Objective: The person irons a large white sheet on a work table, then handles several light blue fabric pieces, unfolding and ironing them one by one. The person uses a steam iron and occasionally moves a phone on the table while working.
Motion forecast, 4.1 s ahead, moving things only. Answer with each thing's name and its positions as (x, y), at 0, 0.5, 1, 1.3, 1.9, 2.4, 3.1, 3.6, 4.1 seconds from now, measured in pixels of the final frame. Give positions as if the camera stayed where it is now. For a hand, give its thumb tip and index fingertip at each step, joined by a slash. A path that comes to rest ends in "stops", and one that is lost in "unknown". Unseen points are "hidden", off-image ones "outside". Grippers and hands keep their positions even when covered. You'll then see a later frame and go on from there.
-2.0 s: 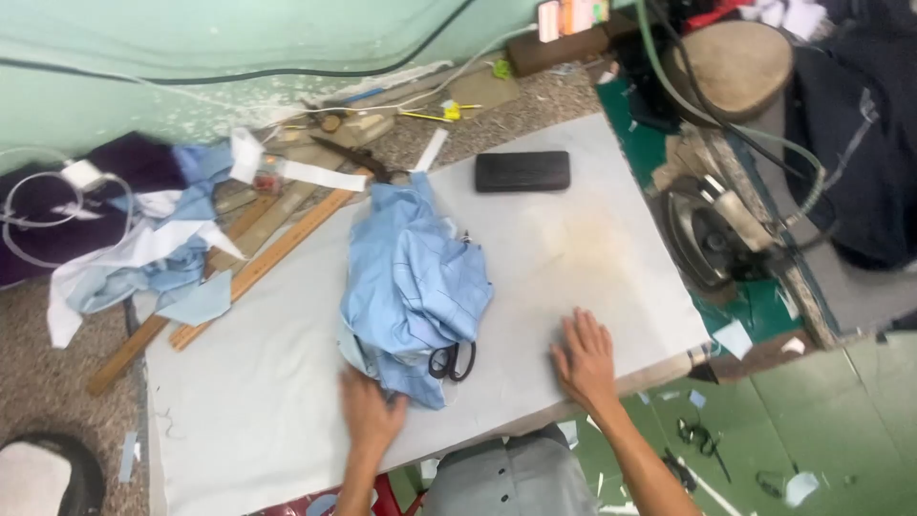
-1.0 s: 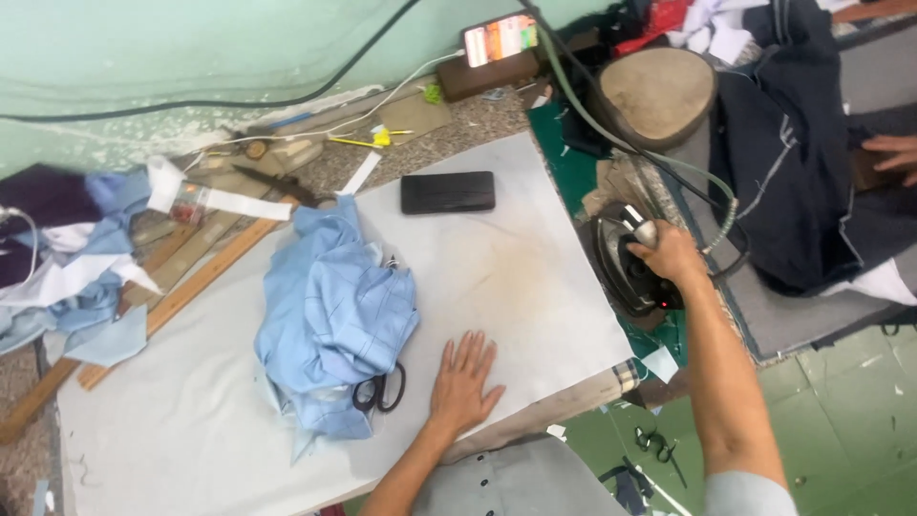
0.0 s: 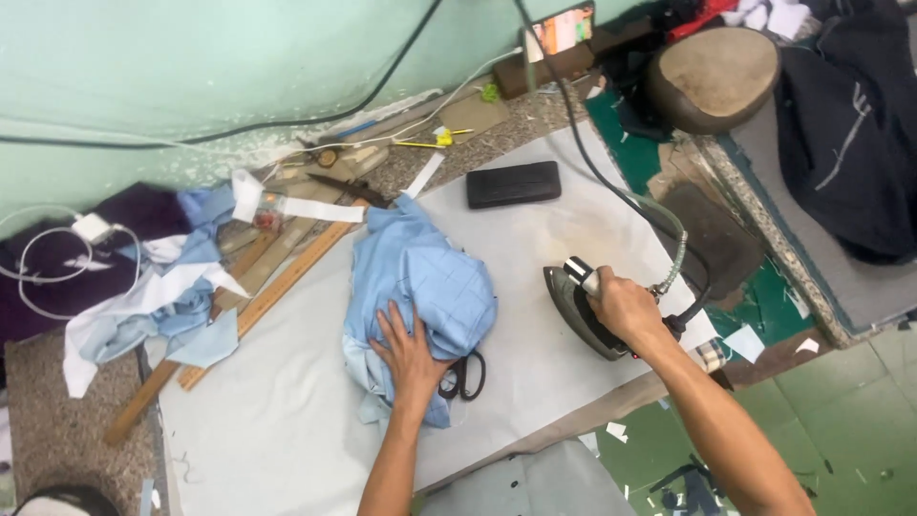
steam iron: (590, 308) (712, 237) (700, 235) stops
bundle of light blue fabric: (418, 301) (416, 299) (397, 299) (202, 326) (169, 268) stops
black scissors: (463, 368) (463, 368) (463, 368) (452, 340) (486, 281) (498, 262) (380, 206) (389, 206) (389, 206)
rusty brown shears: (360, 191) (360, 191) (360, 191) (360, 191) (360, 191) (377, 195) (332, 166) stops
black rectangular block: (513, 183) (513, 183) (513, 183) (513, 183) (513, 183) (513, 183) (513, 183) (495, 142) (492, 137)
left hand: (462, 355)/(416, 306) (458, 354)/(414, 305) (354, 346)/(344, 322) (134, 380)/(115, 371) (354, 263)/(356, 243) (366, 197)/(373, 185) (361, 292)/(331, 270) (373, 313)/(346, 292) (374, 319)/(349, 297)
right hand: (594, 306)/(602, 283) (718, 219)/(742, 203) (530, 281)/(532, 248) (466, 331)/(478, 302) (495, 286)/(502, 266) (506, 272)/(500, 247) (378, 210)/(359, 197) (474, 169)/(483, 146) (694, 355)/(708, 344)

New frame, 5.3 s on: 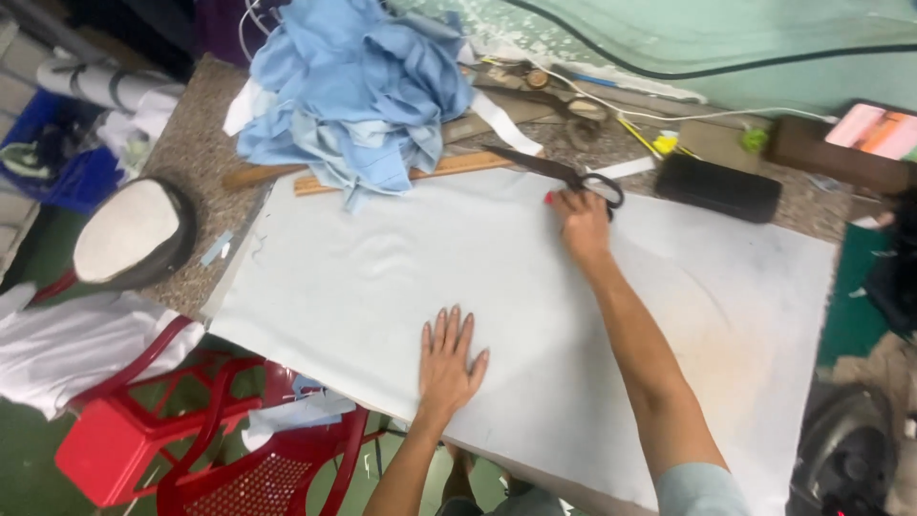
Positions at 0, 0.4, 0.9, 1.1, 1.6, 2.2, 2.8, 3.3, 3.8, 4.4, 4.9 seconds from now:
black scissors: (565, 175) (586, 131) (597, 133) stops
red lighter: (552, 199) (574, 147) (593, 153) stops
large white sheet: (523, 315) (523, 315) (523, 315) (523, 315) (523, 315) (523, 315) (509, 306) (510, 312) (497, 311) (509, 314) (509, 314)
left hand: (488, 353)/(472, 316) (490, 349)/(473, 312) (491, 358)/(476, 318) (488, 364)/(473, 325) (404, 395)/(410, 358) (397, 426)/(394, 384) (301, 358)/(321, 334) (294, 363)/(312, 336) (448, 383)/(448, 348) (241, 314)/(200, 308) (393, 206)/(384, 192)
right hand: (563, 208)/(555, 197) (574, 156)/(574, 139) (580, 335)/(601, 315) (717, 486)/(740, 479) outside (604, 499)/(613, 487) (685, 513)/(676, 479) outside/(668, 503) (623, 427)/(637, 406) (550, 382)/(561, 359) (558, 378)/(566, 359)

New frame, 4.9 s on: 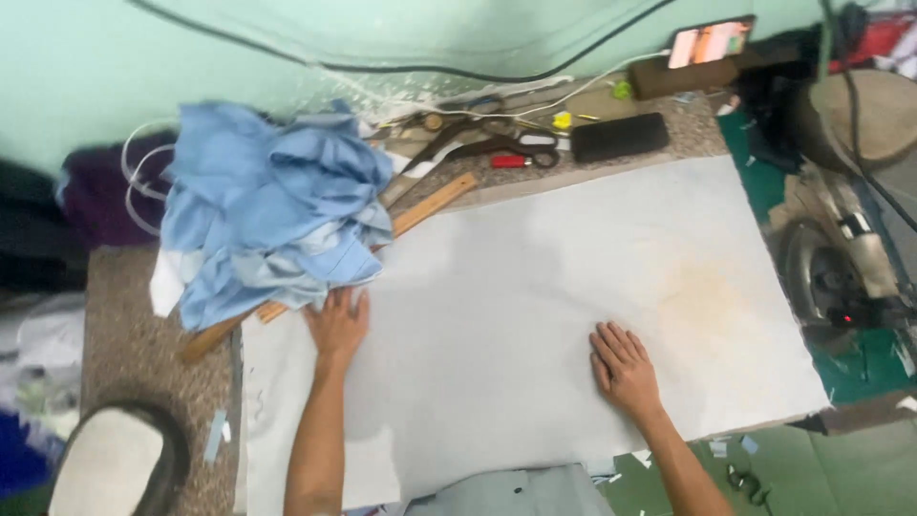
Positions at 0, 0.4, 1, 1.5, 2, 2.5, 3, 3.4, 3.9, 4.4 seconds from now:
steam iron: (824, 277) (824, 277) (824, 277) (823, 282) (823, 306) (506, 413) (370, 416) (472, 406) (683, 342) (683, 297)
light wooden ruler: (390, 232) (391, 200) stops
dark curved wooden ruler: (213, 337) (175, 325) stops
left hand: (369, 296)/(351, 288) (359, 281)/(335, 285) (441, 358)/(416, 329) (754, 442)/(754, 409) (566, 376)/(538, 346) (333, 451)/(300, 442) (317, 458)/(284, 451) (414, 391)/(375, 374) (551, 356)/(519, 324) (447, 360)/(416, 340)
right hand: (594, 354)/(590, 335) (515, 353)/(519, 330) (809, 399)/(811, 399) (848, 254)/(866, 245) (816, 290)/(838, 270) (484, 422)/(481, 385) (332, 423)/(336, 392) (452, 401)/(465, 386) (687, 320)/(704, 319) (684, 273)/(700, 269)

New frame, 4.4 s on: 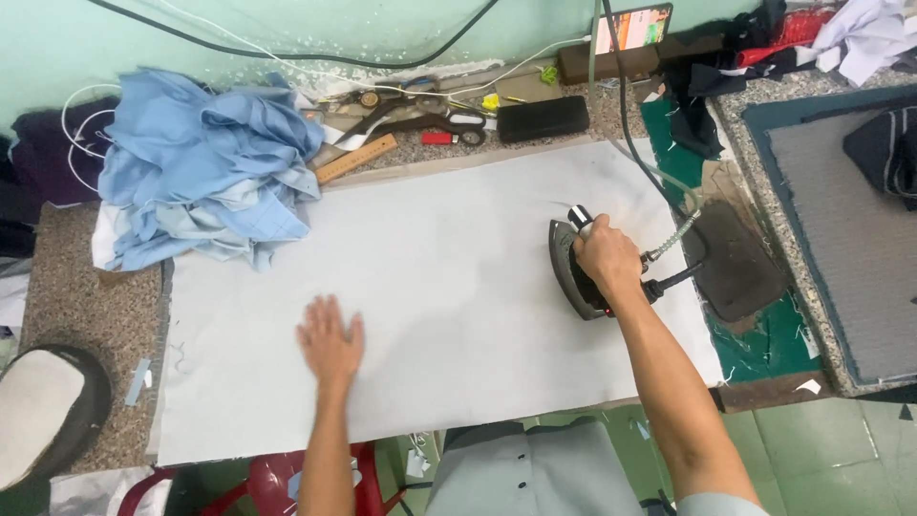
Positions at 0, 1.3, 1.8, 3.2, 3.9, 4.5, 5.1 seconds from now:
steam iron: (585, 268) (581, 272) (553, 280) (552, 281) (529, 306) (438, 261) (409, 225)
left hand: (358, 319)/(332, 300) (305, 319)/(273, 311) (475, 306)/(460, 278) (349, 315)/(321, 304) stops
right hand: (581, 242)/(598, 240) (572, 248)/(589, 241) (541, 261)/(558, 252) (543, 263)/(559, 253) (518, 296)/(525, 280) (417, 250)/(429, 236) (382, 211)/(402, 196)

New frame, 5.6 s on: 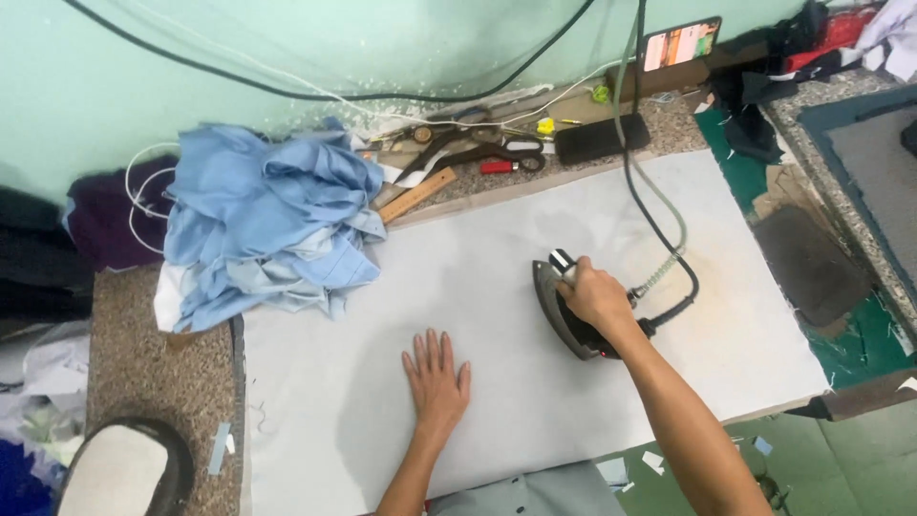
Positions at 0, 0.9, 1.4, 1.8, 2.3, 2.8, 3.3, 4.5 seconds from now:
steam iron: (573, 307) (611, 312) (608, 315) (612, 303) (666, 244) (667, 236) (660, 262) (568, 302)
left hand: (471, 366)/(449, 335) (533, 281)/(519, 249) (533, 317)/(517, 289) (531, 317)/(513, 289) (526, 312)/(507, 286) (637, 356)/(615, 322) (347, 444)/(312, 436) (473, 279)/(446, 256)
right hand: (559, 283)/(581, 279) (599, 293)/(618, 289) (600, 294)/(617, 289) (624, 288)/(624, 281) (675, 224)/(677, 212) (667, 212)/(676, 197) (652, 236)/(671, 220) (567, 293)/(579, 277)

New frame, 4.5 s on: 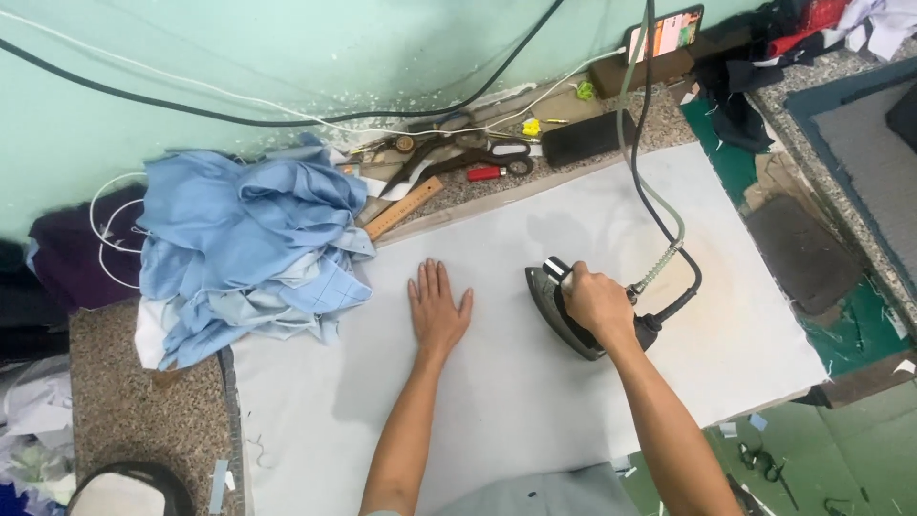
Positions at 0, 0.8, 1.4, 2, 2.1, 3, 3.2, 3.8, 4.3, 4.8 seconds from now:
steam iron: (570, 308) (580, 290) (680, 310) (698, 306) (699, 305) (688, 306) (679, 309) (593, 360) (552, 334) (556, 328)
left hand: (471, 290)/(441, 267) (467, 363)/(434, 347) (632, 308)/(589, 284) (639, 309)/(596, 289) (639, 309)/(596, 289) (601, 320)/(563, 298) (494, 349)/(457, 335) (386, 378)/(351, 376) (459, 349)/(423, 333) (511, 334)/(482, 314)
right hand: (569, 299)/(580, 281) (584, 278)/(581, 261) (685, 298)/(683, 287) (689, 298)/(695, 278) (689, 298)/(695, 278) (683, 298)/(689, 274) (675, 299)/(683, 276) (591, 355)/(595, 332) (543, 327)/(544, 303) (535, 313)/(544, 295)

